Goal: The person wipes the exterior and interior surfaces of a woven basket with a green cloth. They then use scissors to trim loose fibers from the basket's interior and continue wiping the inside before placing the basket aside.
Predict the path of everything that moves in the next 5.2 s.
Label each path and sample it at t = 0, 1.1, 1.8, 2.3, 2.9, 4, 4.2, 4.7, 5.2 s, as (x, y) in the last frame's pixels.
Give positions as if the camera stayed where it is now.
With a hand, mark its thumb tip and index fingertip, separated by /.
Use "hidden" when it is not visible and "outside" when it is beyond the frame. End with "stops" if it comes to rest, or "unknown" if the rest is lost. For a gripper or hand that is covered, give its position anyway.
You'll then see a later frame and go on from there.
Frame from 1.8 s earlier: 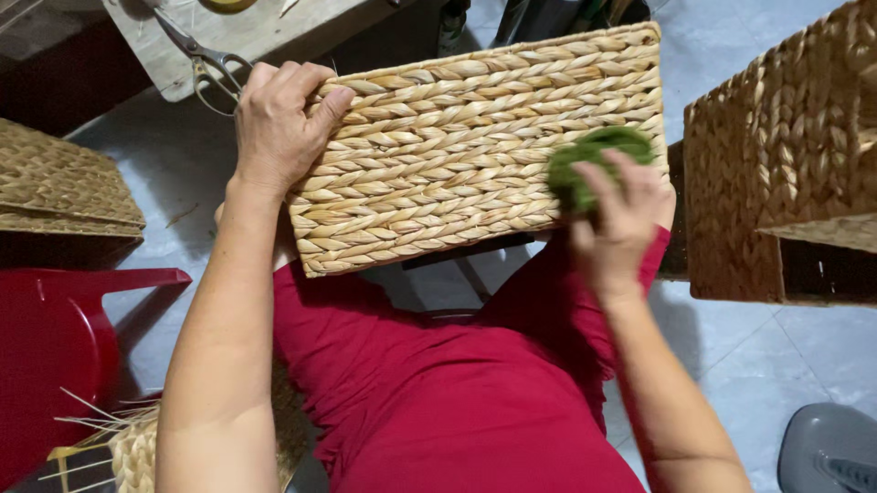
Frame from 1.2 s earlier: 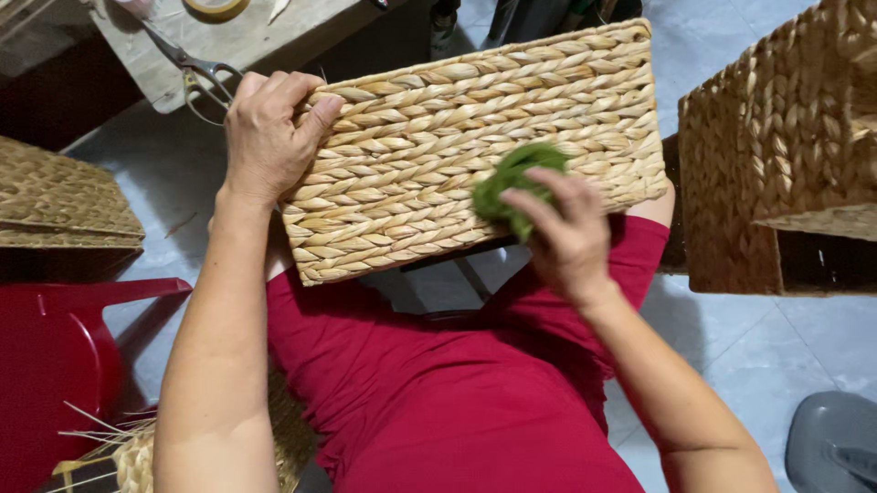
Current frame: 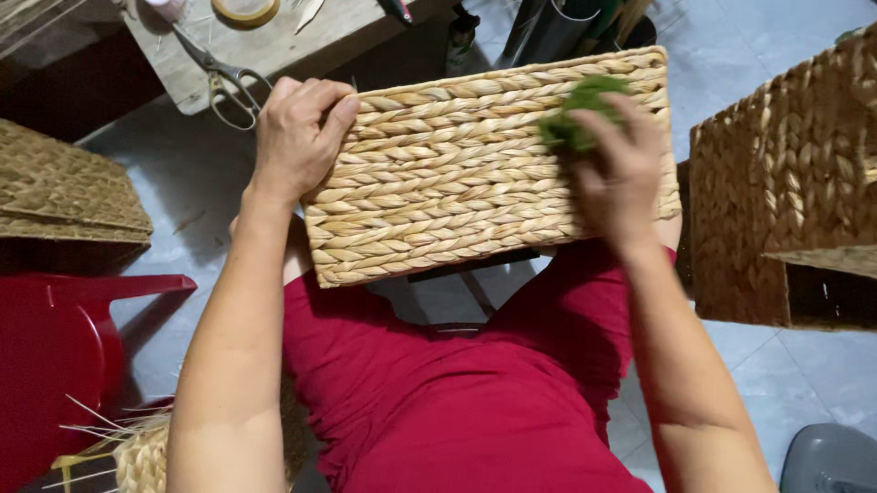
rectangular woven basket: (491, 167) (480, 119) (478, 114) (476, 118) (463, 124) (459, 93) (473, 88) (460, 89) (446, 89)
green cloth: (582, 115) (599, 120) (666, 122) (669, 155) (656, 163) (638, 7) (378, 45) (542, 38) (439, 21)
left hand: (353, 99)/(350, 98) (348, 44)/(355, 46) (306, 144)/(311, 129) (305, 185)/(317, 154) (288, 186)/(317, 166) (292, 24)/(295, 16) (297, 17)/(306, 10) (281, 14)/(297, 8) (262, 3)/outside
right hand: (581, 149)/(578, 118) (610, 153)/(595, 122) (680, 138)/(702, 96) (682, 155)/(695, 133) (671, 165)/(684, 138) (638, 35)/outside (394, 111)/(366, 59) (531, 65)/(516, 43) (420, 79)/(407, 42)

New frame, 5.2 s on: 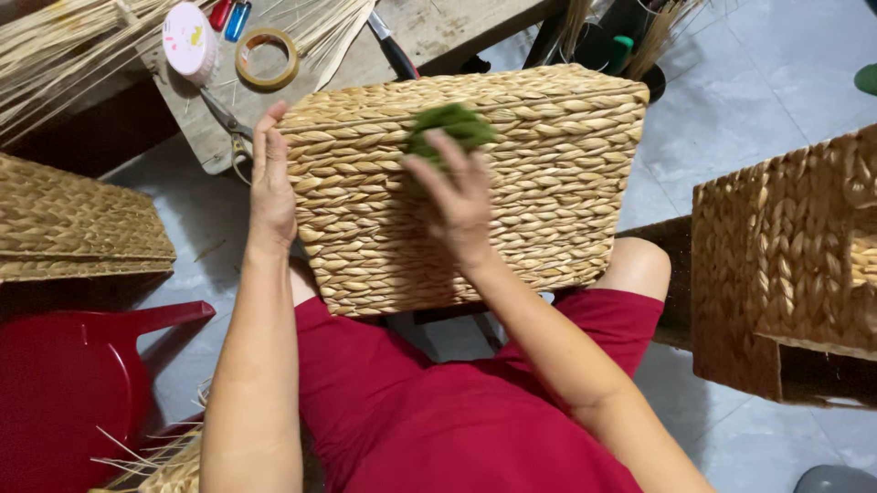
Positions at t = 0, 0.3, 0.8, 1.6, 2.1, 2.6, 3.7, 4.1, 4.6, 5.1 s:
green cloth: (447, 136) (522, 128) (483, 128) (609, 156) (358, 208) (611, 183) (508, 242) (593, 229) (600, 218) (594, 220)
left hand: (266, 130)/(286, 104) (297, 172)/(284, 138) (298, 186)/(293, 153) (311, 215)/(312, 184) (300, 213)/(301, 182) (305, 212)/(309, 178) (299, 213)/(303, 180) (300, 227)/(319, 207) (293, 217)/(315, 198) (339, 224)/(303, 199)
right hand: (427, 187)/(412, 161) (500, 157)/(495, 139) (455, 166)/(450, 151) (590, 199)/(594, 158) (370, 252)/(343, 239) (590, 224)/(610, 187) (494, 270)/(497, 246) (584, 255)/(599, 227) (606, 232)/(622, 202) (608, 225)/(633, 190)

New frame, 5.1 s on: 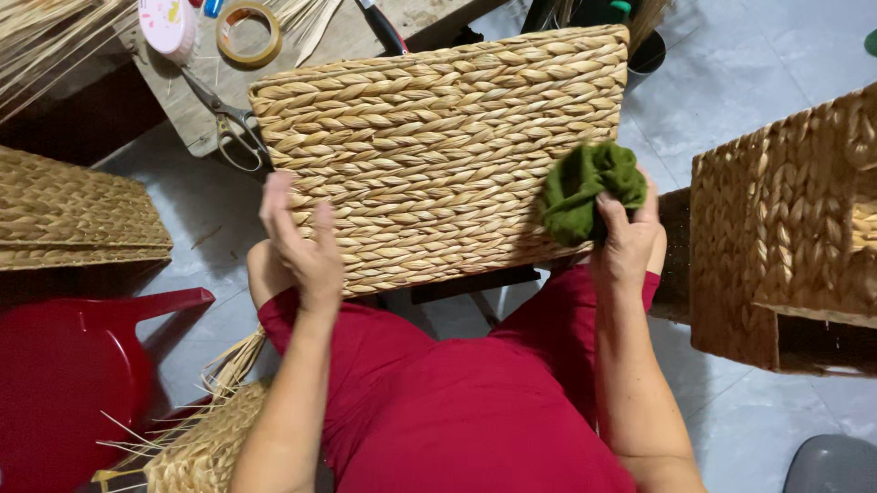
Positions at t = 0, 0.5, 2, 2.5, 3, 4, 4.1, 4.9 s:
green cloth: (589, 192) (482, 191) (463, 203) (499, 195) (482, 203) (429, 152) (429, 163) (438, 229)
left hand: (328, 202)/(291, 178) (443, 198)/(444, 184) (429, 225)/(403, 219) (397, 225)/(390, 218) (341, 224)/(321, 209) (322, 73)/(311, 72) (322, 90)/(313, 90) (360, 224)/(342, 210)
right hand: (603, 196)/(629, 159) (549, 184)/(551, 170) (484, 172)/(489, 160) (587, 176)/(605, 165) (623, 187)/(667, 170) (549, 58)/(550, 60) (560, 77)/(560, 77) (511, 198)/(527, 167)

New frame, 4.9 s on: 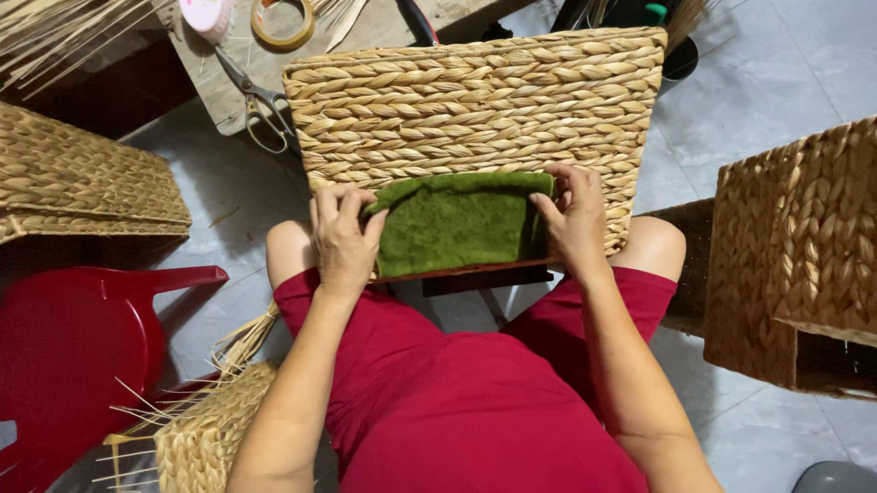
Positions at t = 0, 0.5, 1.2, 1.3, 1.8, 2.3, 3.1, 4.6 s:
green cloth: (459, 223) (518, 216) (501, 216) (510, 210) (503, 220) (512, 174) (491, 127) (659, 75)
left hand: (382, 213)/(366, 198) (538, 235)/(521, 195) (502, 222)/(481, 216) (515, 233)/(493, 221) (494, 225)/(490, 204) (508, 208)/(513, 196) (336, 204)/(309, 168) (338, 210)/(316, 176)
right hand: (534, 197)/(553, 166) (580, 192)/(573, 176) (592, 217)/(587, 197) (559, 238)/(554, 210) (526, 225)/(510, 201) (510, 215)/(532, 165) (472, 158)/(489, 118) (652, 114)/(674, 69)

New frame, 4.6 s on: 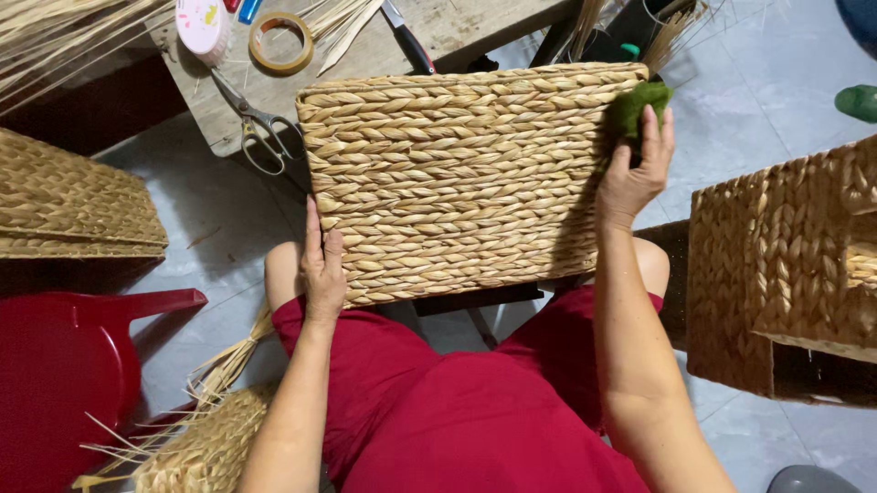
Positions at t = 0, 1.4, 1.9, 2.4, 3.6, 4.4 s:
green cloth: (637, 110) (339, 173) (505, 179) (384, 220) (573, 238) (563, 222)
right hand: (632, 144)/(651, 105) (357, 221)/(330, 199) (507, 212)/(496, 192) (406, 266)/(385, 244) (573, 264)/(571, 239) (553, 250)/(556, 227)

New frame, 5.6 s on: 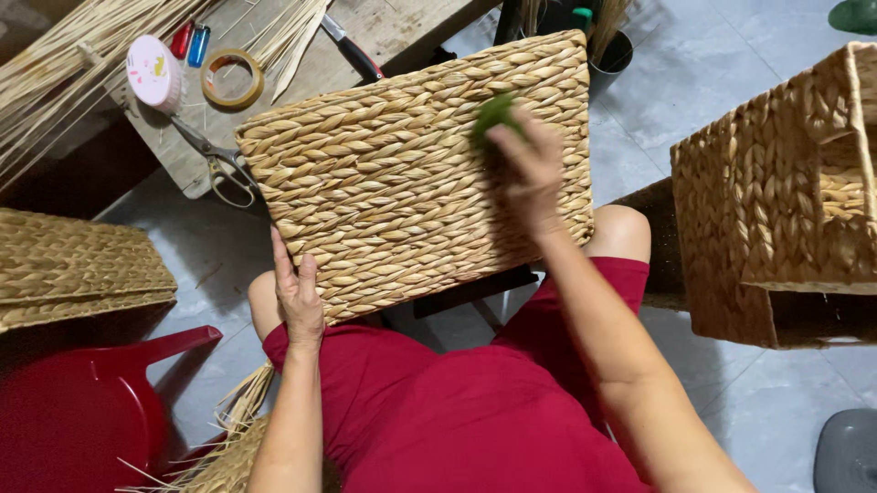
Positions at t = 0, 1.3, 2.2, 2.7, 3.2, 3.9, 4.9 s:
rectangular woven basket: (428, 178) (434, 175) (431, 177) (430, 181) (436, 180) (446, 174) (442, 173)
green cloth: (495, 123) (364, 117) (422, 157) (539, 82) (538, 66) (286, 161) (427, 196)
right hand: (512, 150)/(497, 128) (387, 165)/(356, 141) (437, 198)/(415, 179) (536, 126)/(532, 83) (557, 103)/(538, 62) (325, 199)/(291, 184) (451, 231)/(433, 219)

